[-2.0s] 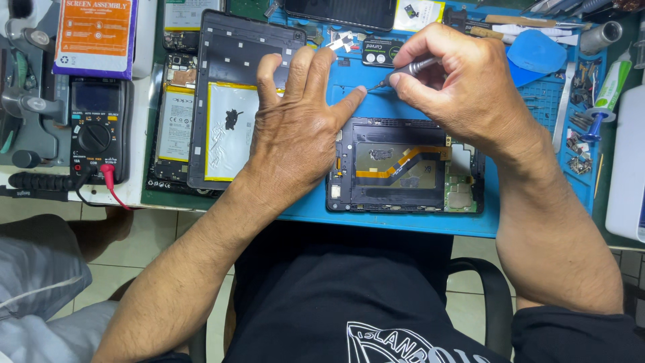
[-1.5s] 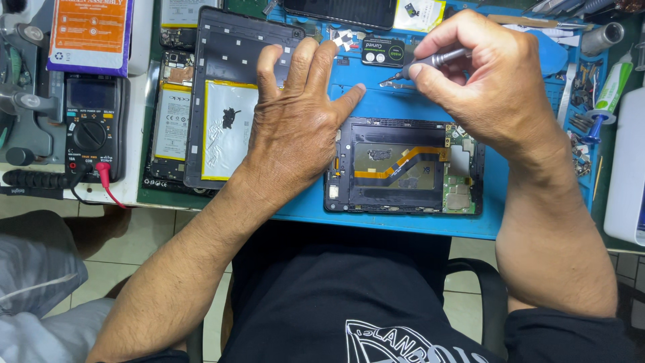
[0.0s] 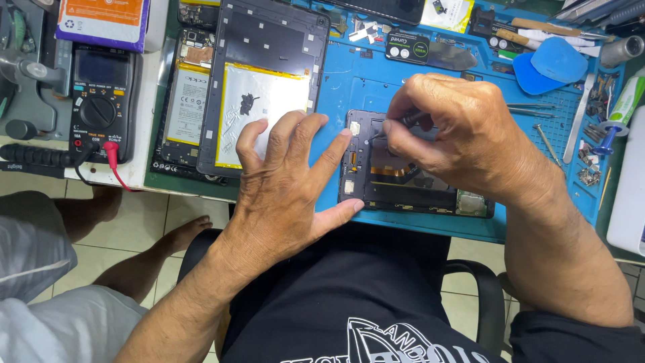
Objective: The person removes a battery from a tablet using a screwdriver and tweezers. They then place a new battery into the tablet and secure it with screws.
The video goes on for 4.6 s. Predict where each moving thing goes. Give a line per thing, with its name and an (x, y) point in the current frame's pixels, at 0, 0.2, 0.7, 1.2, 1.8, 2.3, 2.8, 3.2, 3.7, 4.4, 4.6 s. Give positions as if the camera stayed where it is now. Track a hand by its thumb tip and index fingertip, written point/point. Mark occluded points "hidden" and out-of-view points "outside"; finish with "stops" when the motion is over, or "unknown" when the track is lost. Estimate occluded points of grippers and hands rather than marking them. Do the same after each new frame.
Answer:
gray precision screwdriver: (411, 120) (411, 119) (406, 121) hidden hidden (404, 126) (464, 94) (472, 94) (420, 148) (393, 182) (391, 183)
left hand: (359, 206)/(345, 133) (359, 207)/(346, 131) (359, 206)/(346, 132) (358, 205)/(343, 135) (358, 206)/(343, 136) (364, 184)/(345, 133) (365, 79)/(365, 96) (368, 77)/(373, 88) (359, 173)/(348, 120) (350, 213)/(338, 146) (350, 212)/(341, 148)
right hand: (391, 120)/(399, 123) (391, 121)/(401, 122) (379, 117)/(400, 119) (370, 144)/(383, 123) (372, 143)/(378, 122) (389, 135)/(393, 128) (447, 97)/(454, 90) (455, 94)/(463, 88) (395, 147)/(405, 143) (366, 188)/(376, 186) (363, 189)/(374, 186)

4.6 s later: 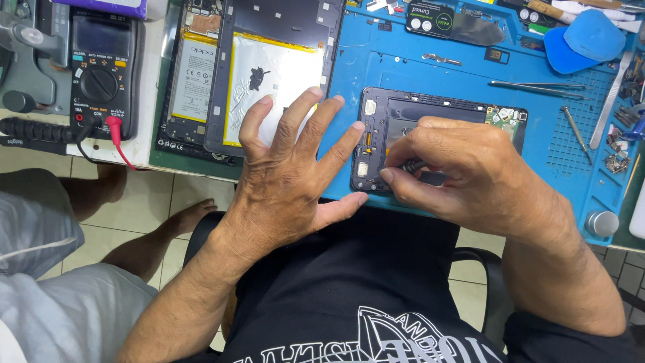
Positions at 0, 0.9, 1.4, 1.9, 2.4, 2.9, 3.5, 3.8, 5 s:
gray precision screwdriver: (412, 165) hidden hidden hidden (400, 174) (486, 135) (460, 165) (441, 181) hidden
left hand: (363, 196)/(357, 127) (372, 202)/(357, 133) (371, 200)/(356, 136) (372, 200)/(349, 142) (367, 192)/(358, 151) (376, 54)/(374, 81) (410, 55)/(396, 55) (378, 159)/(380, 124) (356, 189)/(366, 126)
right hand: (380, 172)/(393, 169) (358, 199)/(389, 199) (361, 200)/(361, 190) (378, 205)/(358, 185) (392, 190)/(388, 177) (475, 143)/(482, 126) (451, 167)/(454, 155) (416, 182)/(425, 175) (387, 189)/(386, 190)

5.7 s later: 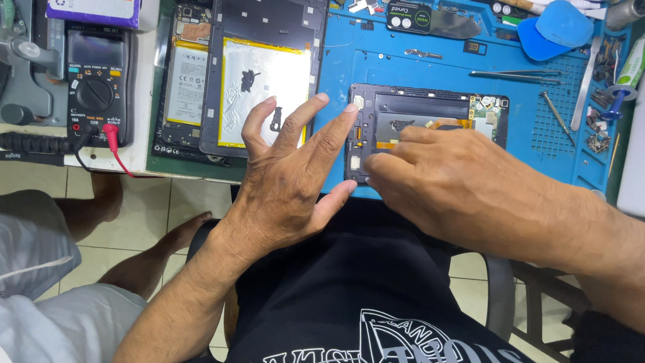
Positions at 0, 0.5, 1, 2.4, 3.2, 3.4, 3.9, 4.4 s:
gray precision screwdriver: hidden (417, 153) (514, 99) (552, 131) (559, 129) (560, 127) (558, 126) (553, 128)
left hand: (351, 183)/(352, 114) (369, 182)/(361, 125) (384, 50)/(374, 66) (408, 219)/(375, 123) (390, 197)/(356, 154) (394, 198)/(364, 154) (375, 189)/(353, 163) (379, 200)/(369, 173)
right hand: (380, 187)/(384, 179) (400, 169)/(400, 156) (501, 97)/(510, 85) (557, 124)/(551, 123) (566, 124)/(556, 124) stops

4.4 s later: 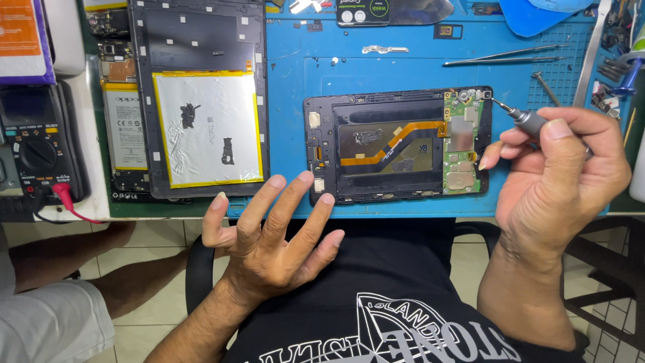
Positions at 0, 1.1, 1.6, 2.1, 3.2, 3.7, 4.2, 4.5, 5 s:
gray precision screwdriver: (538, 126) (540, 133) (532, 133) (526, 127) (550, 122) (547, 124) (544, 123) (546, 144) (519, 119)
left hand: (339, 230)/(327, 200) (406, 246)/(400, 203) (323, 167)/(317, 123) (263, 129)/(300, 98) (425, 166)/(397, 86) (463, 170)/(438, 85) (463, 167)/(439, 85) (440, 153)/(424, 78) (441, 200)/(416, 99)
right hand: (554, 123)/(547, 121) (552, 131)/(543, 127) (541, 128)/(532, 126) (536, 124)/(531, 121) (564, 117)/(552, 113) (555, 115)/(550, 114) (551, 114)/(544, 111) (539, 141)/(554, 123) (494, 102)/(503, 86)

